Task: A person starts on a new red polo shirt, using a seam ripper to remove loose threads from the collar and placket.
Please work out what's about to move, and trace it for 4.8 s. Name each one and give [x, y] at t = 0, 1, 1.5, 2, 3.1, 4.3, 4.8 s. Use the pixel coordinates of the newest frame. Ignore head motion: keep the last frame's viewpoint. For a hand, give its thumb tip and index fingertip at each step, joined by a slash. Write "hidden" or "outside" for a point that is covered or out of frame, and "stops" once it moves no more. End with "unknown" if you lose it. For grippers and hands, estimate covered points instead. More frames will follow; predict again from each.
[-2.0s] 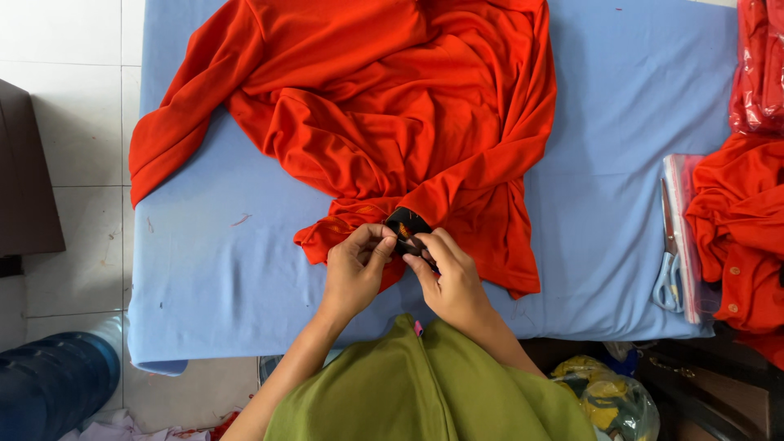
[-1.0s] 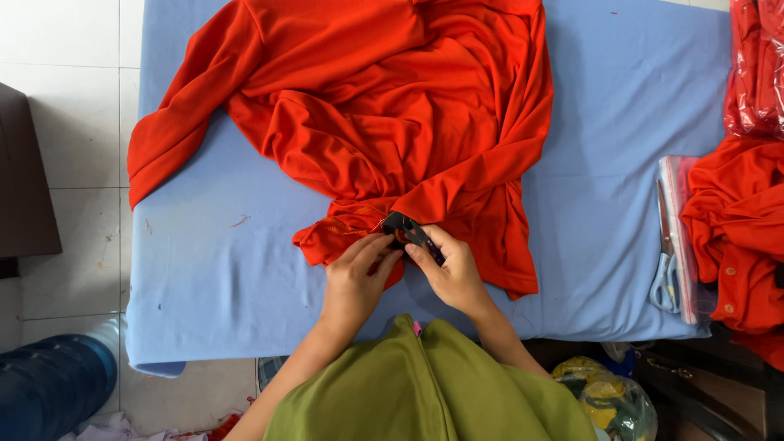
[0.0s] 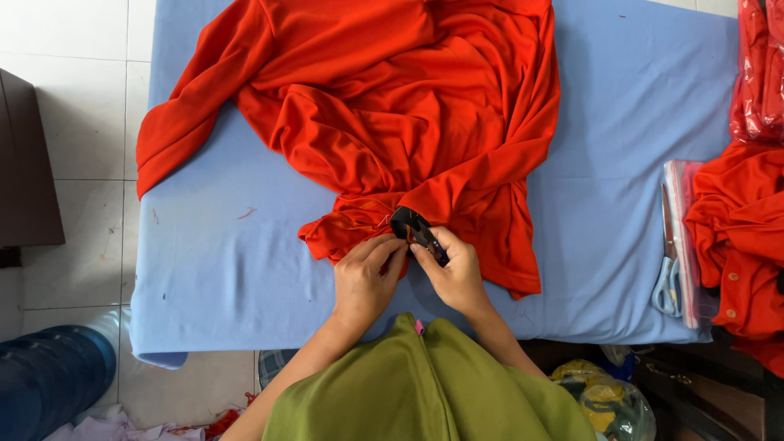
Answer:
small black thread snips: [430, 244] [416, 252] [449, 218] [451, 235] [457, 231] [434, 241] [430, 239]
left hand: [405, 251]/[403, 250] [404, 257]/[402, 260] [238, 263]/[247, 270] [366, 246]/[352, 224] [402, 230]/[404, 233] [419, 234]/[417, 237] [421, 236]/[416, 243]
right hand: [415, 252]/[416, 250] [417, 262]/[419, 251] [419, 225]/[435, 209] [423, 231]/[428, 230] [435, 233]/[432, 238] [435, 252]/[440, 250] [436, 245]/[436, 244]

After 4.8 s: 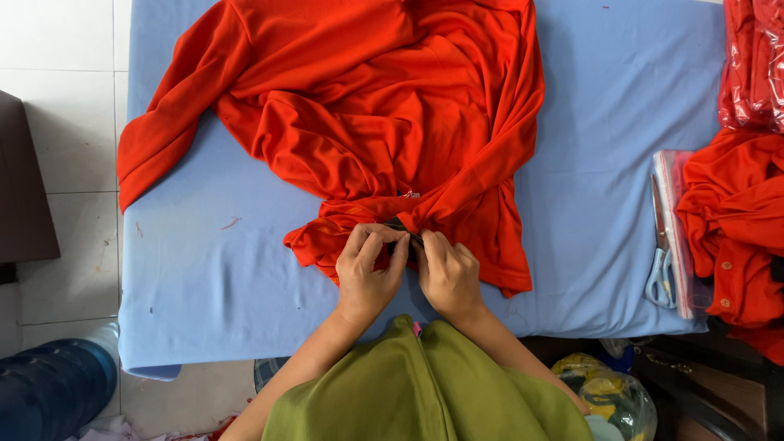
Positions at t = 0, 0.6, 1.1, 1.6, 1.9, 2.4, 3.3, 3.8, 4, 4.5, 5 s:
small black thread snips: [416, 241] [416, 232] [408, 230] [436, 234] [422, 243] [469, 220] [490, 243] [460, 281] [439, 274] [434, 273] [503, 263]
left hand: [405, 239]/[401, 246] [393, 230]/[392, 229] [389, 231]/[390, 232] [339, 255]/[348, 264] [108, 303]/[144, 306] [410, 269]/[387, 239] [421, 272]/[427, 278] [419, 274]/[422, 274] [422, 277]/[424, 277] [427, 279]/[426, 279] [283, 260]/[285, 263]
right hand: [422, 247]/[422, 245] [417, 242]/[422, 242] [415, 242]/[420, 239] [415, 242]/[425, 233] [401, 245]/[412, 226] [447, 223]/[440, 223] [472, 241]/[466, 247] [449, 284]/[451, 278] [441, 286]/[443, 284] [435, 283]/[438, 276] [475, 254]/[480, 256]

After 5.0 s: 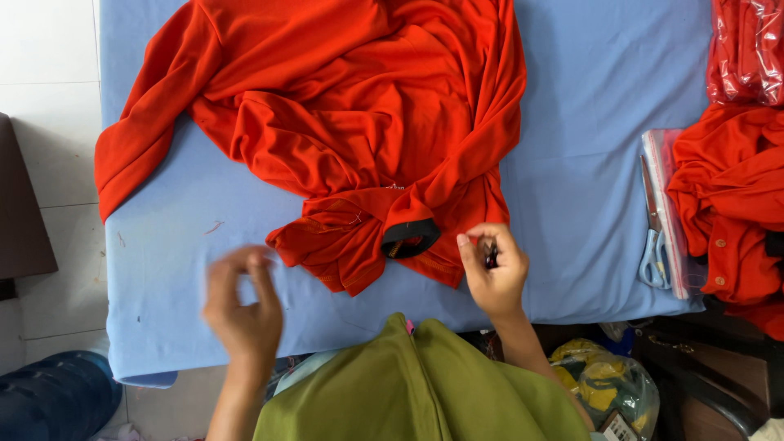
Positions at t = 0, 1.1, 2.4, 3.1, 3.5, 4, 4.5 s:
red long-sleeved polo shirt: [354, 118] [352, 119] [347, 121] [347, 120] [349, 119] [345, 122] [371, 129]
small black thread snips: [489, 252] [424, 258] [409, 263] [409, 263] [409, 264] [419, 267] hidden
left hand: [264, 260]/[266, 263] [403, 247]/[400, 242] [389, 263]/[391, 269] [394, 269]/[393, 270] [394, 268]/[395, 268] [362, 259]/[358, 248] [305, 283]/[321, 294]
right hand: [461, 244]/[466, 246] [412, 254]/[417, 270] [415, 277]/[420, 275] [416, 275]/[424, 276] [413, 276]/[421, 277] [416, 276]/[410, 257] outside

